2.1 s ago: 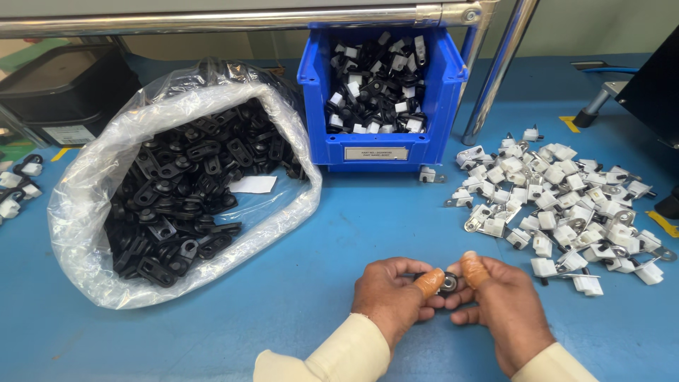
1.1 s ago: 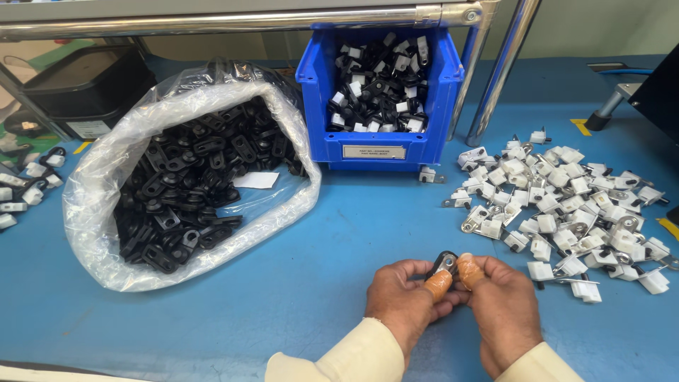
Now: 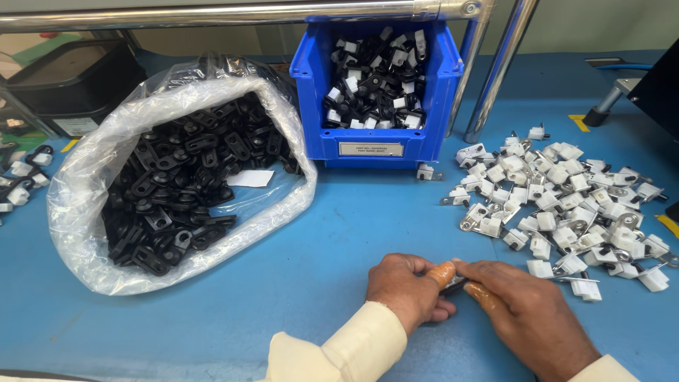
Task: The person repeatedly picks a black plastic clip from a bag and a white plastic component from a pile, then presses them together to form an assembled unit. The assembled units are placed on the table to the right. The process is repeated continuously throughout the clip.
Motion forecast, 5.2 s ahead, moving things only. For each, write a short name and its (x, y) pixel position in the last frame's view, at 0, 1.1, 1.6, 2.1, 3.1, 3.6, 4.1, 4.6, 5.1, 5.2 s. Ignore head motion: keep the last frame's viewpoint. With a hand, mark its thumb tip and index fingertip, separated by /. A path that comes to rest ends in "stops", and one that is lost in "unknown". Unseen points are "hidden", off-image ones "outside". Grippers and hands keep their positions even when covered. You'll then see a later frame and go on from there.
black clip with white insert: (453, 283) (371, 231) hidden hidden hidden hidden hidden hidden hidden hidden
white plastic component with metal tab: (426, 172) (426, 172) (426, 172) (375, 237) (437, 255) (429, 257) (410, 262) (402, 269) (394, 273) (396, 268)
black plastic clip: (221, 222) (221, 222) (221, 222) (225, 223) (361, 274) (362, 274) (404, 282) (392, 273) stops
left hand: (450, 267)/(444, 276) (333, 293)/(334, 291) (297, 294)/(300, 294) (203, 217)/(204, 201) (347, 249)/(335, 253) (346, 263)/(333, 259) (389, 272)/(375, 271) (378, 275)/(370, 287) (373, 264)/(374, 275) (379, 274)/(364, 281)
right hand: (466, 288)/(458, 257) (393, 214)/(389, 207) (420, 184)/(430, 166) (370, 237)/(377, 222) (422, 261)/(435, 242) (417, 263)/(424, 241) (403, 269)/(411, 250) (395, 274)/(403, 253) (385, 278)/(390, 255) (383, 274)/(390, 253)

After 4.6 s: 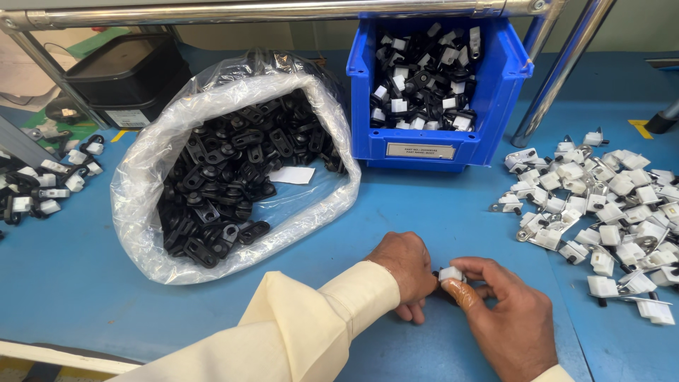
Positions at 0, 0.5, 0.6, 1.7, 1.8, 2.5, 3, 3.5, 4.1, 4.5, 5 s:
white plastic component with metal tab: (451, 276) (443, 280) (445, 275) (446, 263) (447, 260) (442, 267) (442, 268) (441, 271) (423, 270) (434, 274) (436, 272)
black plastic clip: (438, 279) (433, 278) (434, 279) (444, 289) (444, 288) (439, 287) (433, 271) (433, 272) (416, 275) (429, 278) (431, 275)
left hand: (432, 282)/(424, 294) (426, 271)/(427, 282) (432, 281)/(415, 287) (437, 269)/(433, 282) (435, 269)/(430, 281) (435, 294)/(437, 268) (445, 281)/(429, 284) (449, 282)/(436, 292) (429, 289)/(414, 269) (439, 289)/(428, 269) (444, 289)/(436, 265)
right hand: (448, 282)/(457, 261) (439, 286)/(444, 262) (436, 281)/(443, 260) (446, 265)/(443, 252) (445, 266)/(443, 250) (439, 260)/(442, 267) (446, 257)/(444, 267) (441, 258)/(443, 266) (443, 257)/(439, 283) (449, 266)/(448, 284) (451, 258)/(446, 283)

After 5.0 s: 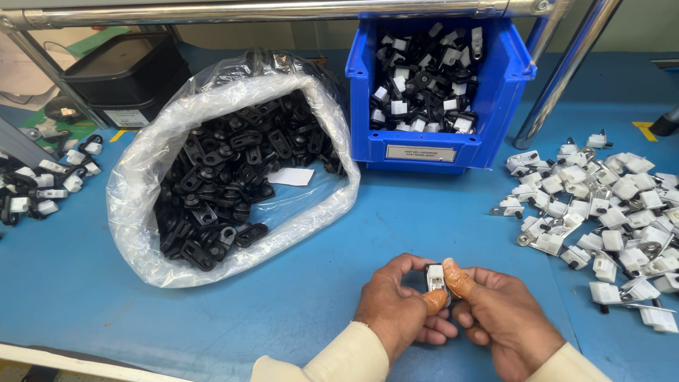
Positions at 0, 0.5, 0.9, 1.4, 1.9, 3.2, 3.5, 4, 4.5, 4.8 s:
white plastic component with metal tab: (435, 278) (439, 285) (434, 283) (437, 282) (439, 283) (469, 299) (459, 291) (471, 282) (466, 289) (465, 292)
black plastic clip: (431, 280) (433, 287) (438, 291) (439, 284) (442, 287) (467, 299) (457, 291) (466, 283) (461, 291) (460, 292)
left hand: (443, 295)/(436, 271) (446, 300)/(434, 280) (441, 294)/(427, 269) (443, 297)/(436, 272) (445, 296)/(431, 270) (452, 296)/(452, 293) (447, 279)/(456, 293) (474, 289)/(460, 293) (472, 297)/(454, 298) (471, 298)/(452, 299)
right hand: (450, 263)/(445, 288) (452, 275)/(449, 280) (462, 303)/(454, 286) (457, 288)/(450, 295) (470, 282)/(457, 295) (477, 275)/(467, 292) (491, 267)/(472, 288) (491, 276)/(476, 289) (482, 271)/(471, 286) (479, 266)/(473, 292)

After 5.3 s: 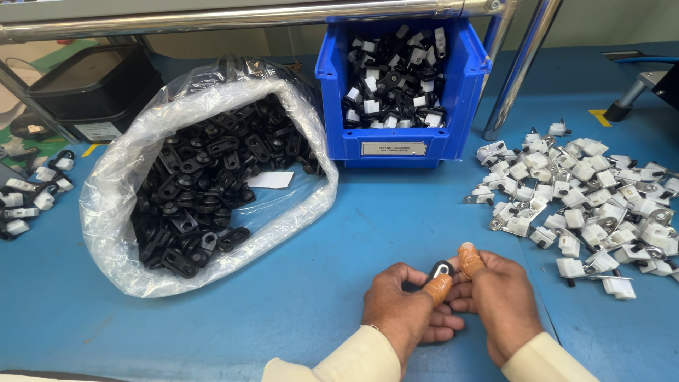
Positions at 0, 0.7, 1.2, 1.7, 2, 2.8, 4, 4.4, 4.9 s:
white plastic component with metal tab: (441, 273) (449, 259) (440, 257) (445, 259) (448, 266) (368, 59) stops
black plastic clip: (438, 274) (449, 261) (442, 261) (443, 261) (443, 269) (368, 64) hidden hidden hidden
white plastic component with metal tab: (516, 226) (516, 226) (516, 226) (516, 226) (516, 226) (516, 226) (495, 264) (460, 256) (439, 273)
left hand: (444, 273)/(431, 284) (450, 263)/(445, 278) (440, 253)/(441, 275) (444, 262)/(439, 272) (450, 284)/(432, 258) (384, 304)/(382, 306) (386, 296)/(383, 300) (262, 209)/(261, 206) (233, 248)/(230, 223)
right hand: (462, 249)/(446, 267) (465, 264)/(456, 279) (466, 274)/(451, 273) (465, 265)/(454, 254) (467, 254)/(453, 258) (418, 130)/(417, 121) (501, 242)/(506, 237) (446, 256)/(453, 234) (433, 284)/(435, 254)

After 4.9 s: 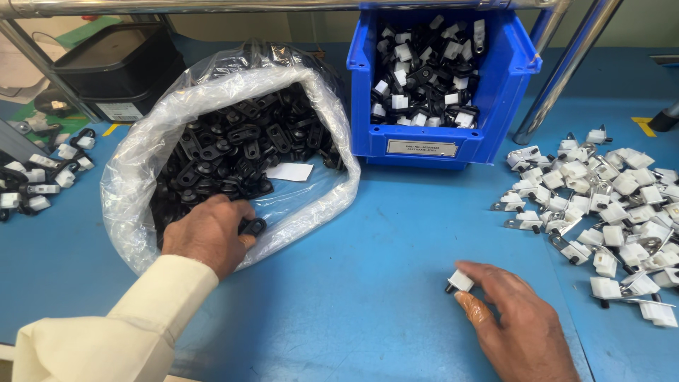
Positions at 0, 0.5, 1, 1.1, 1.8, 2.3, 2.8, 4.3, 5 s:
white plastic component with metal tab: (460, 281) (459, 279) (469, 298) (486, 285) (480, 272) (478, 272) (497, 269) (458, 277) (457, 261)
black plastic clip: (251, 228) (258, 220) (402, 266) (413, 274) (463, 289) (463, 288) (464, 283) (449, 275) (451, 269)
left hand: (251, 241)/(250, 215) (259, 230)/(261, 211) (402, 272)/(400, 254) (413, 273)/(411, 261) (465, 285)/(448, 266) (451, 282)/(446, 270) (456, 278)/(444, 273) (445, 268)/(440, 272) (458, 285)/(448, 284)
right hand: (457, 295)/(461, 263) (455, 290)/(466, 264) (465, 308)/(475, 277) (478, 299)/(489, 270) (483, 283)/(485, 264) (478, 281)/(485, 263) (493, 276)/(505, 256) (455, 283)/(458, 259) (471, 271)/(459, 247)

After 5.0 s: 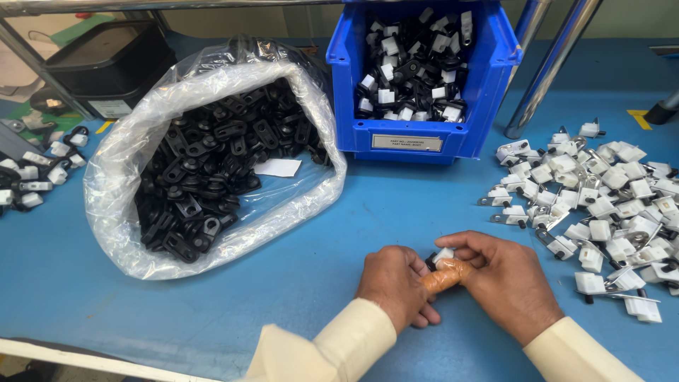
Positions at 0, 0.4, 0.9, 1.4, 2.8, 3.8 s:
white plastic component with metal tab: (443, 257) (445, 254) (445, 253) (444, 254) (427, 264) (418, 271)
black plastic clip: (433, 264) (442, 265) (449, 279) (439, 266) (419, 270) (420, 273)
left hand: (437, 280)/(427, 280) (440, 272)/(432, 279) (441, 262)/(433, 276) (449, 271)/(443, 257) (437, 276)/(422, 282) (425, 282)/(412, 258)
right hand: (453, 266)/(442, 243) (450, 256)/(440, 244) (446, 257)/(440, 241) (445, 249)/(443, 252) (443, 248)/(441, 257) (445, 259)/(437, 279)

